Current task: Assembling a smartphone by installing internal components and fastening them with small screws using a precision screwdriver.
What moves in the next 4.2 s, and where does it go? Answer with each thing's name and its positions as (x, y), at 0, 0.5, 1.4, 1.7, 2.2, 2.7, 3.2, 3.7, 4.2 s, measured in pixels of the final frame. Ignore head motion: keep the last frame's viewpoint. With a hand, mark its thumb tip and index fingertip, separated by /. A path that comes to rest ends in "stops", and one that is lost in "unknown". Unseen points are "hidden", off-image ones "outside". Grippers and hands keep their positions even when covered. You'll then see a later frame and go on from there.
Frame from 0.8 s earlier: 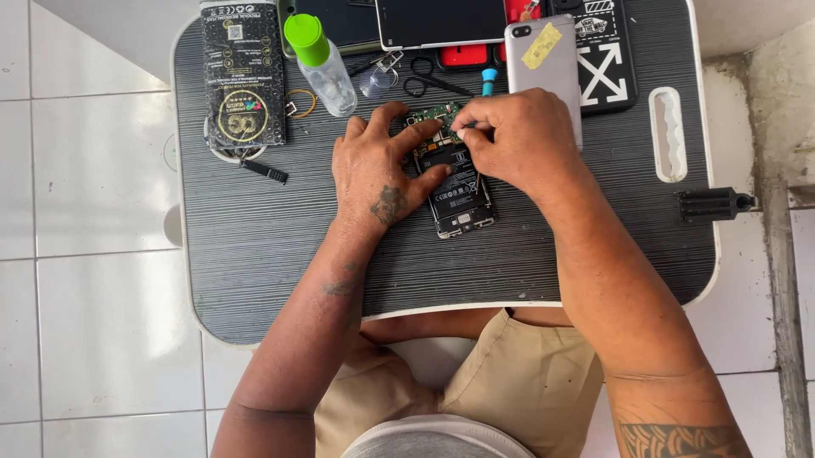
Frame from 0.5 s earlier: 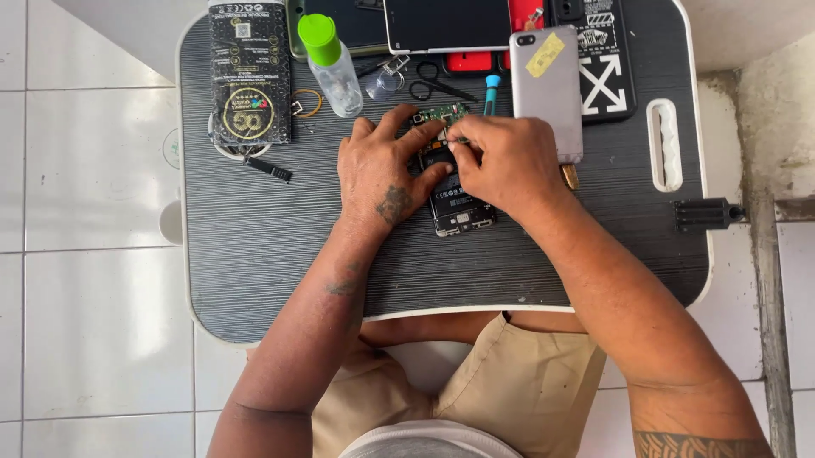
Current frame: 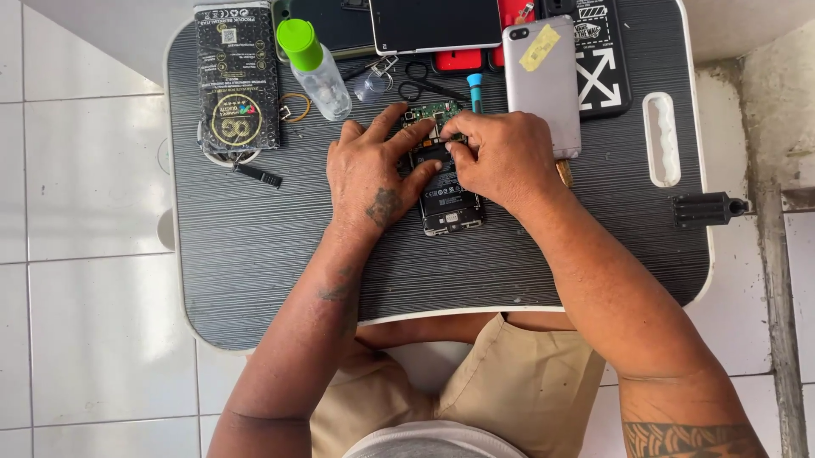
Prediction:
right hand: (457, 146)/(448, 136) (456, 143)/(448, 136) (455, 142)/(446, 136) (455, 147)/(448, 141) (457, 145)/(448, 138) (457, 144)/(447, 137) (455, 145)/(448, 135) (462, 135)/(456, 122) (490, 86)/(476, 72)

